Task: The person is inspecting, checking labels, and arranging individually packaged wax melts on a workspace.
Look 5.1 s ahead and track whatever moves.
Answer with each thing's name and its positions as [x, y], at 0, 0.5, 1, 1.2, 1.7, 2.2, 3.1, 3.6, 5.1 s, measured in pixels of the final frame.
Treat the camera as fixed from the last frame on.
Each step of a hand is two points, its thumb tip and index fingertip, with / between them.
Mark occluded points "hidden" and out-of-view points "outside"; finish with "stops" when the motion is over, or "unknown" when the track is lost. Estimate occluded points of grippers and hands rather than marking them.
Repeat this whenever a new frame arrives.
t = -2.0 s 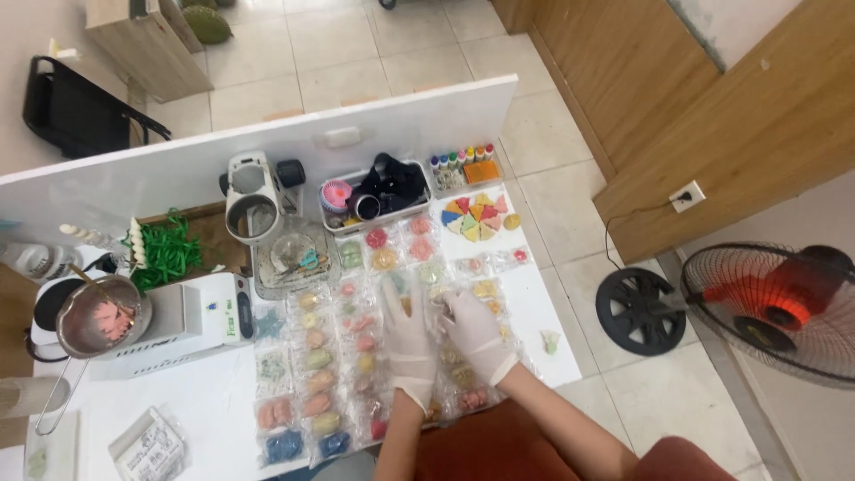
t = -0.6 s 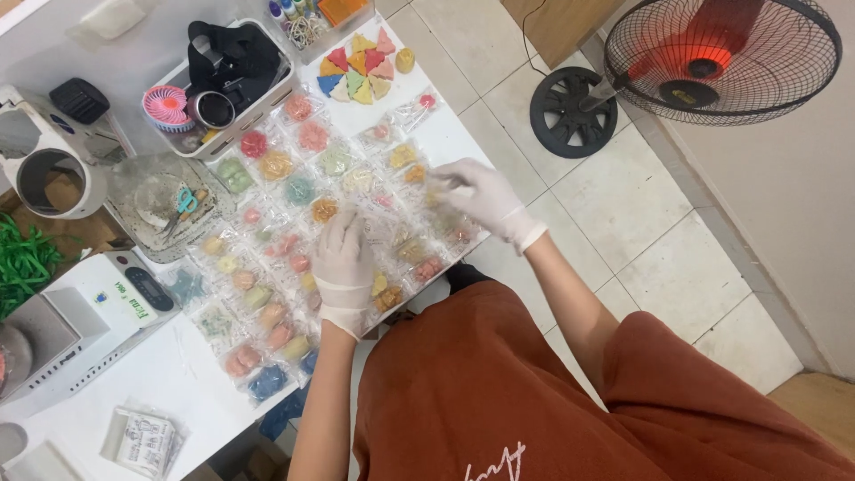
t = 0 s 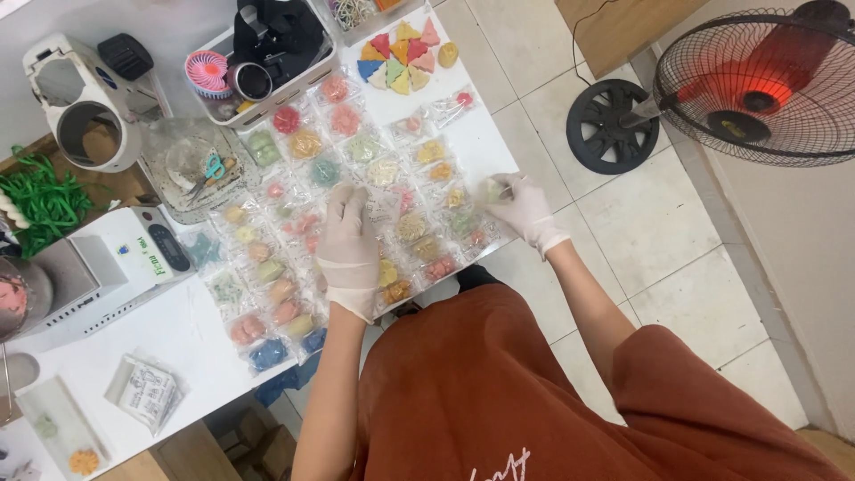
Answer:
pale green wax melt: [496, 191] [365, 263] [379, 229] [372, 228] [367, 231] [368, 253] [370, 300] [371, 294] [371, 256]
clear printed plastic bag: [374, 214] [366, 223] [383, 218] [379, 219] [378, 217] [382, 212] [389, 276] [397, 273] [396, 237]
left hand: [360, 211]/[362, 190] [359, 228]/[352, 199] [377, 236]/[370, 207] [378, 235]/[368, 203] [375, 235]/[361, 199] [391, 243]/[384, 215] [355, 266]/[389, 241] [351, 246]/[382, 234] [435, 308]/[345, 235]
right hand: [483, 208]/[492, 179] [378, 259]/[372, 243] [390, 241]/[394, 214] [391, 239]/[390, 213] [388, 238]/[387, 217] [397, 235]/[394, 216] [414, 258]/[396, 245] [417, 288]/[394, 247] [410, 228]/[394, 200]

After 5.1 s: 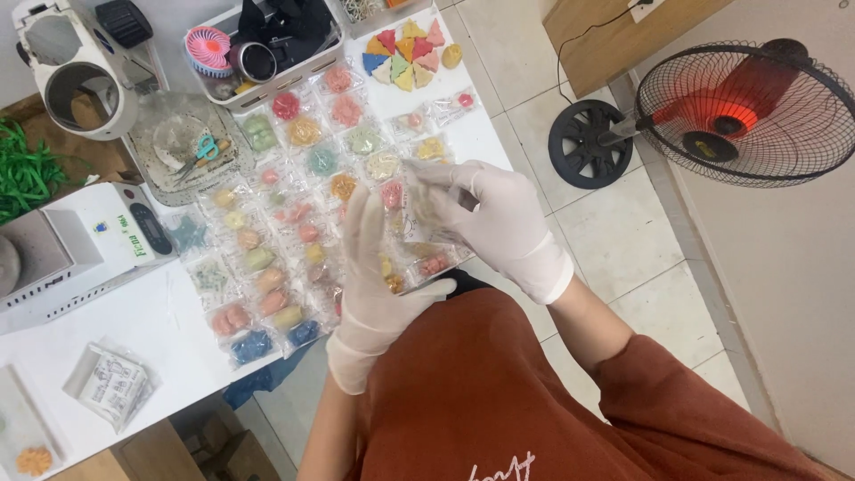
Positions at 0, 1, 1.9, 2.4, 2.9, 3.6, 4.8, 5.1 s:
clear printed plastic bag: [417, 207] [351, 206] [325, 217] [173, 338] [57, 443] outside outside [83, 434]
left hand: [450, 283]/[375, 196] [315, 230]/[309, 219] [286, 254]/[280, 236] [182, 325]/[155, 307] [80, 457]/[43, 445] outside outside [33, 447]/[34, 425]
right hand: [432, 199]/[418, 169] [381, 194]/[374, 124] [342, 167]/[337, 160] [165, 321]/[112, 320] [73, 441]/[34, 444] [124, 318]/[138, 315] [71, 400]/[47, 366] [103, 397]/[87, 365]

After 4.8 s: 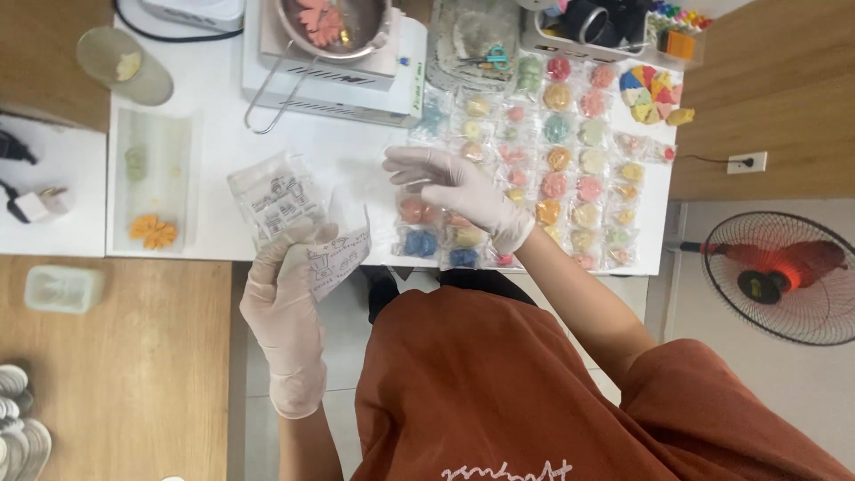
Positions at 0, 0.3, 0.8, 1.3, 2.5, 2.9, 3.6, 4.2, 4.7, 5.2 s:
clear printed plastic bag: [337, 251] [439, 234] [611, 210] [726, 211] [706, 198] [705, 175] [664, 163] [662, 178] [682, 193] [728, 195]
left hand: [302, 250]/[307, 228] [401, 221]/[404, 200] [586, 203]/[576, 191] [706, 198]/[708, 180] [692, 193]/[688, 182] [700, 201]/[677, 143] [646, 184]/[638, 176] [648, 184]/[643, 175] [653, 194]/[667, 177] [693, 168]/[710, 168]
right hand: [416, 198]/[392, 155] [480, 208]/[461, 173] [637, 179]/[634, 172] [746, 176]/[742, 171] [720, 188]/[731, 162] [731, 171]/[726, 135] [705, 166]/[685, 163] [683, 169]/[673, 163] [702, 184]/[702, 179] [725, 228]/[732, 175]

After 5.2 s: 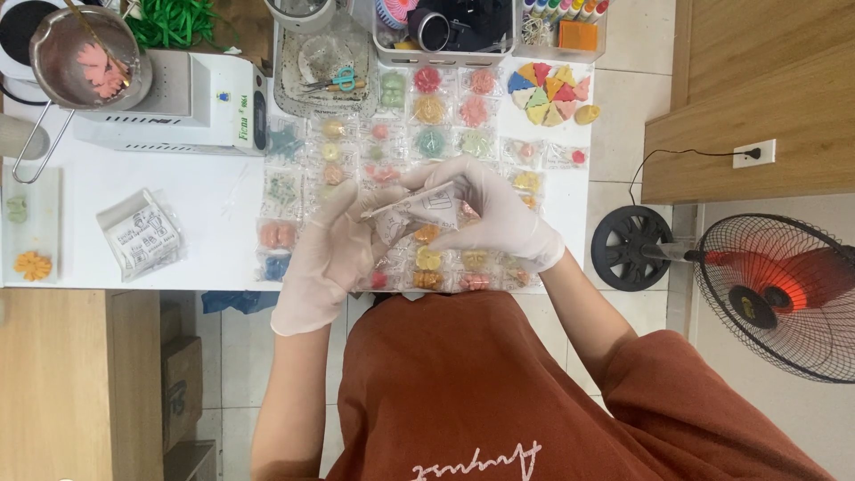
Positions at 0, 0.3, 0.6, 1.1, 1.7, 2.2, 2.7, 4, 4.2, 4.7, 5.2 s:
pale green wax melt: hidden hidden hidden hidden [448, 227] [524, 201] [568, 186] [559, 170] stops
clear printed plastic bag: [419, 211] [432, 206] [431, 213] [429, 223] [447, 243] [488, 276] [565, 184] [555, 171] stops
clear printed plastic bag: hidden hidden hidden hidden hidden hidden hidden [120, 208] [120, 208] [120, 208] [87, 212]
left hand: [348, 185]/[378, 183] [392, 219]/[401, 199] [440, 241]/[422, 180] [444, 234]/[436, 186] [438, 240]/[440, 221] [476, 272]/[468, 254] [436, 257]/[433, 246] [301, 244]/[288, 240] [199, 246]/[170, 230] [131, 229]/[131, 222] [91, 228]/[82, 237]
right hand: [434, 249]/[428, 188] [431, 235]/[425, 188] [440, 232]/[434, 196] [438, 222]/[436, 200] [454, 200]/[440, 197] [500, 267]/[493, 254] [580, 182]/[586, 185] [609, 174]/[613, 172] [591, 175]/[590, 176] [556, 183]/[557, 184] [499, 184]/[499, 182]

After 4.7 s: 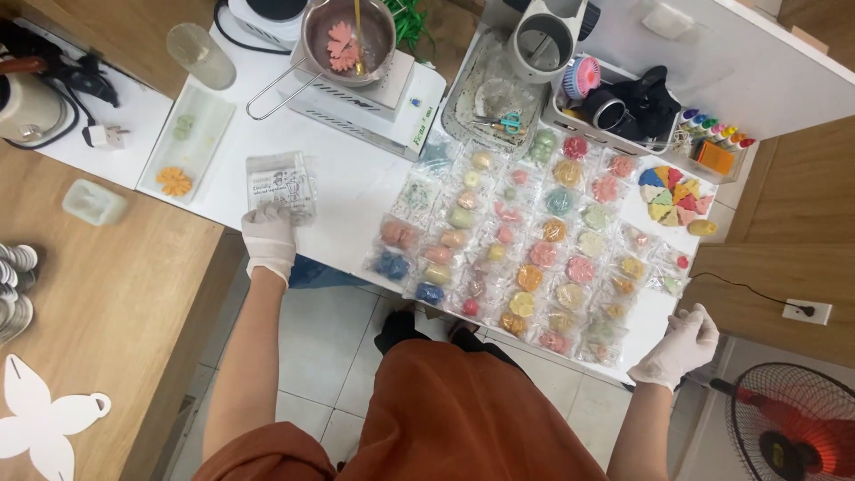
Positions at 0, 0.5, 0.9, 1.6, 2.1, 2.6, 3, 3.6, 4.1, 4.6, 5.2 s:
clear printed plastic bag: [281, 186] [274, 195] [380, 240] [604, 290] [668, 278] [633, 273] [615, 294] [609, 305] [586, 319] [580, 319] [578, 321]
left hand: [285, 216]/[285, 209] [276, 211]/[264, 216] [343, 232]/[364, 207] [630, 313]/[630, 275] [643, 303]/[641, 263] [602, 296]/[595, 235] [615, 288]/[608, 244] [601, 298]/[620, 266] [576, 310]/[608, 292] [579, 311]/[595, 278] [574, 328]/[590, 276]
right hand: [699, 311]/[696, 311] [652, 296]/[649, 293] [517, 270]/[521, 250] [636, 306]/[633, 290] [678, 317]/[675, 302] [638, 313]/[649, 309] [643, 310]/[654, 306] [628, 319]/[640, 310] [591, 328]/[602, 329] stops

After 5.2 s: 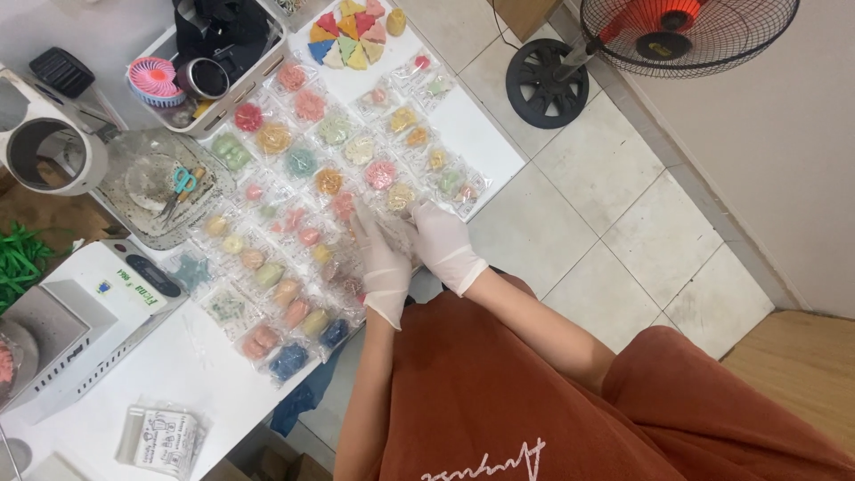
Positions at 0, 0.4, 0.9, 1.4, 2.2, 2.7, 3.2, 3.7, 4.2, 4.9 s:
clear printed plastic bag: [395, 232] [403, 227] [415, 209] [416, 193] [376, 217] [349, 215] [352, 257] [311, 282] [330, 264] [328, 247]
yellow oval wax melt: [395, 21] [395, 21] [395, 21] [395, 21] [429, 13] [426, 209] [402, 225] [376, 241] stops
left hand: [402, 237]/[356, 199] [361, 211]/[394, 213] [400, 179]/[413, 176] [433, 219]/[405, 168] [340, 202]/[338, 196] [341, 204]/[311, 197] [366, 239]/[321, 232] [341, 269]/[253, 313] [343, 261]/[301, 262] [345, 262]/[306, 259]
right hand: [405, 226]/[409, 216] [429, 214]/[428, 199] [420, 209]/[423, 188] [423, 194]/[418, 168] [424, 18]/[427, 1] [432, 199]/[410, 197] [393, 270]/[379, 255] [348, 265]/[344, 259] [356, 270]/[360, 265] [353, 270]/[356, 264]

